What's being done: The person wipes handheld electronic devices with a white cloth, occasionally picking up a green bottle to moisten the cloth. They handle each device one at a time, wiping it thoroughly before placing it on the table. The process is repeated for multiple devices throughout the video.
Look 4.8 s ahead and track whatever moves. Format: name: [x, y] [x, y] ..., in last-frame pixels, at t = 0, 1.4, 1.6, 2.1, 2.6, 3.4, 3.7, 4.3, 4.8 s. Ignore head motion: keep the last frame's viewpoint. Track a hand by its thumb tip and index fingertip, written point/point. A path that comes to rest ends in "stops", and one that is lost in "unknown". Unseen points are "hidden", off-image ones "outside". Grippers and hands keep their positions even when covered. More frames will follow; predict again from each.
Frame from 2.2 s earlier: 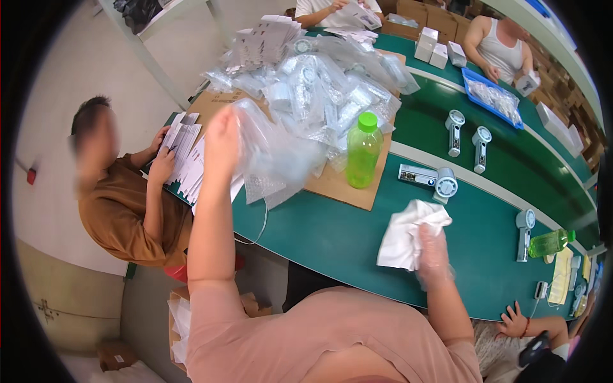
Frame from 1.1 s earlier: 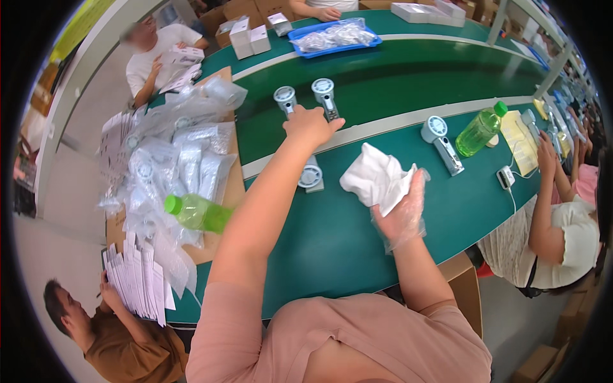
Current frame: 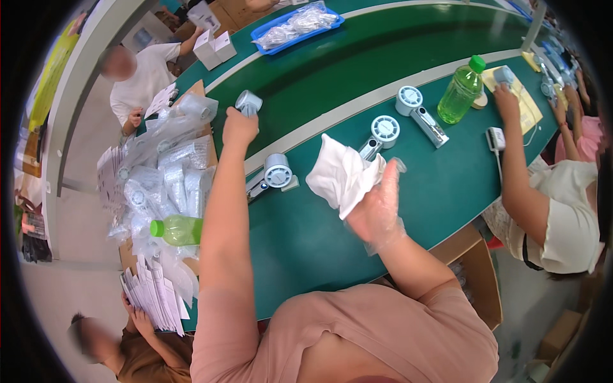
white cloth: [343, 176] [284, 231] [296, 241] [296, 257] [299, 269] [282, 271] [272, 294] [325, 263] [299, 265]
light blue handheld fan: [246, 108] [278, 231] [281, 217] [267, 242] [270, 267] [263, 267] [253, 289] [302, 234] [270, 272]
clear bubble wrap bag: [184, 266] [184, 266] [184, 266] [184, 268] [224, 282] [200, 275] [197, 270] [263, 227] [263, 263]
left hand: [252, 116]/[232, 110] [287, 260]/[278, 246] [297, 278]/[299, 266] [189, 287]/[186, 285] [247, 275]/[248, 270] [254, 299]/[247, 296] [239, 287]/[237, 280] [293, 273]/[289, 273] [229, 287]/[239, 297]
right hand: [397, 160]/[344, 147] [280, 229]/[279, 217] [285, 251]/[284, 236] [285, 269]/[283, 245] [286, 278]/[288, 259] [273, 277]/[274, 267] [265, 298]/[264, 290] [318, 235]/[303, 239] [281, 270]/[288, 259]

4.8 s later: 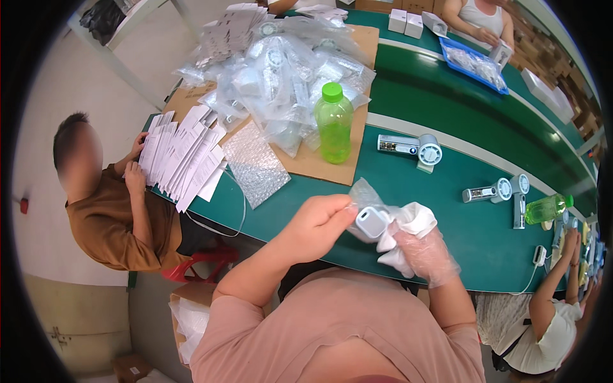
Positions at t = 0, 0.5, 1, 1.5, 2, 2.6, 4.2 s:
white cloth: [407, 233] [404, 219] [425, 215] [427, 231] [468, 236] [508, 223] [444, 214]
light blue handheld fan: [489, 192] [489, 192] [489, 192] [489, 192] [489, 192] [473, 214] [392, 182]
light blue handheld fan: [372, 220] [224, 86] [229, 100] stops
clear bubble wrap bag: [369, 209] [224, 84] [228, 98] stops
left hand: [356, 207]/[345, 223] [208, 67]/[211, 74] [223, 120]/[224, 118] [267, 179]/[263, 173] [425, 197]/[426, 187] [461, 218]/[446, 222] [375, 203]/[379, 212]
right hand: [391, 225]/[396, 221] [410, 209]/[408, 193] [464, 202]/[442, 193] [448, 214]/[445, 207] [491, 239]/[485, 228] [496, 230]/[505, 216] [463, 199]/[454, 211]

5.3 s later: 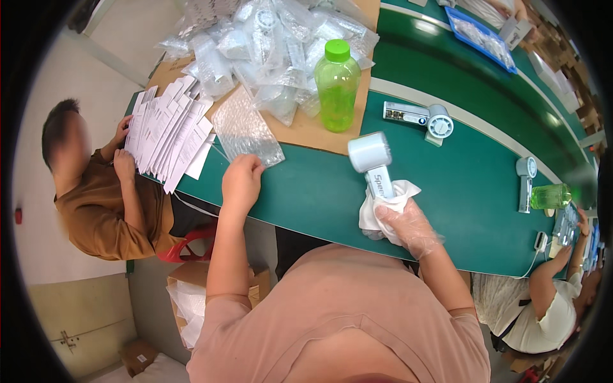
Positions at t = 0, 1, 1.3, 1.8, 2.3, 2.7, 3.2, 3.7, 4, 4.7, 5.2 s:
white cloth: [385, 209] [356, 201] [344, 197] [334, 216] [353, 214] [358, 219] [396, 186] [451, 188] [446, 161] [435, 165] [437, 165]
light blue handheld fan: [374, 169] [320, 184] [311, 177] [312, 181] [330, 182] [328, 202] [240, 125] [222, 48] stops
clear bubble wrap bag: [245, 129] [260, 165] [270, 163] [267, 144] [305, 156] [315, 182] [237, 122] [222, 48] stops
green plastic bottle: [337, 86] [337, 86] [337, 86] [337, 86] [337, 86] [337, 86] [337, 86] [337, 86] [353, 87] [399, 205] [401, 206]
left hand: [268, 170]/[261, 166] [287, 165]/[290, 168] [312, 179]/[311, 177] [305, 179]/[306, 169] [330, 189]/[328, 188] [299, 181]/[301, 191] [205, 81]/[213, 85] [256, 60]/[241, 43] [355, 111]/[343, 70] [399, 186]/[411, 212] [402, 190]/[410, 215]
right hand: [376, 207]/[378, 191] [340, 195]/[344, 195] [328, 190]/[331, 195] [340, 196]/[326, 197] [347, 192]/[335, 201] [341, 193]/[337, 202] [424, 155]/[405, 151] [480, 179]/[457, 157] [477, 157]/[453, 130] [442, 158]/[428, 158] [445, 158]/[432, 155]

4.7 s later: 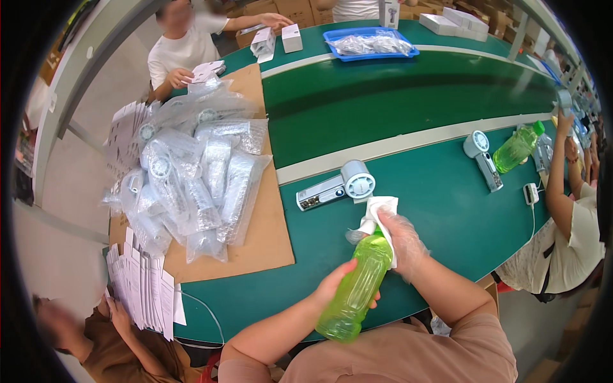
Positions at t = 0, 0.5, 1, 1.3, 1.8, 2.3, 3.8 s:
white cloth: [377, 218] [379, 218] [381, 218] [381, 217] [375, 216] [383, 219] [416, 202]
light blue handheld fan: [483, 158] [483, 158] [483, 158] [483, 158] [483, 158] [483, 158] [403, 174]
green plastic bottle: [356, 284] [356, 286] [364, 288] [365, 287] [366, 285] [345, 270] [155, 264]
left hand: [353, 259]/[378, 274] [357, 262]/[379, 277] [365, 267]/[381, 276] [367, 266]/[382, 273] [368, 262]/[383, 269] [350, 262]/[351, 231] [371, 251]/[358, 217]
right hand: [381, 208]/[368, 214] [383, 207]/[369, 211] [387, 207]/[371, 213] [386, 206]/[369, 211] [381, 204]/[363, 207] [392, 190]/[370, 193] [435, 179]/[417, 182]

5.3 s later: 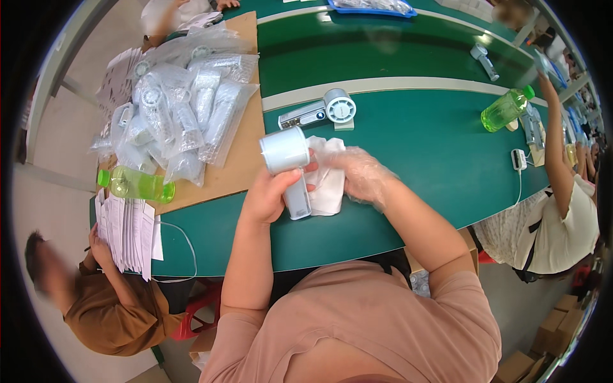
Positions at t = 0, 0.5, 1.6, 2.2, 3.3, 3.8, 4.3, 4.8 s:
white cloth: [327, 174] [349, 164] [370, 159] [328, 158] [346, 152] [366, 127] [378, 106] [371, 123]
light blue handheld fan: [290, 168] [267, 155] [345, 167] [302, 136] [358, 119] [381, 82] [388, 64] [386, 76]
left hand: [295, 171]/[303, 151] [258, 152]/[277, 139] [333, 192]/[329, 161] [324, 174]/[302, 138] [324, 171]/[320, 171] [220, 255]/[216, 256] [234, 352]/[234, 368] [220, 362]/[220, 361]
right hand: [320, 146]/[310, 154] [340, 139]/[353, 138] [346, 133]/[333, 145] [318, 154]/[313, 140] [325, 152]/[330, 134] [364, 124]/[350, 117] [374, 105]/[365, 101] [362, 126]/[351, 120]

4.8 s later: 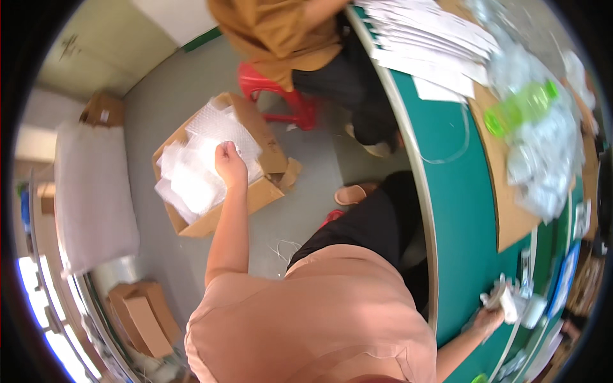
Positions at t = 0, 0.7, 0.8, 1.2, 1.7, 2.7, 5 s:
white cloth: [503, 301] [489, 290] [484, 289] [473, 290] [485, 288] [475, 271] [484, 267]
light blue handheld fan: [527, 309] [513, 281] [511, 272] [483, 253] [511, 257] [483, 239] [510, 244]
clear bubble wrap bag: [223, 132] [493, 202] [487, 194] [483, 195] [468, 196] [481, 173] [530, 222]
left hand: [233, 143]/[233, 143] [459, 207]/[476, 195] [451, 219]/[458, 211] [471, 224]/[471, 220] [479, 164]/[486, 151] [478, 218]/[480, 217] [499, 245]/[501, 247]
right hand: [503, 295]/[505, 283] [490, 278]/[495, 270] [484, 280]/[490, 270] [475, 284]/[477, 269] [500, 285]/[494, 272] [474, 263]/[461, 263] [491, 263]/[491, 245]

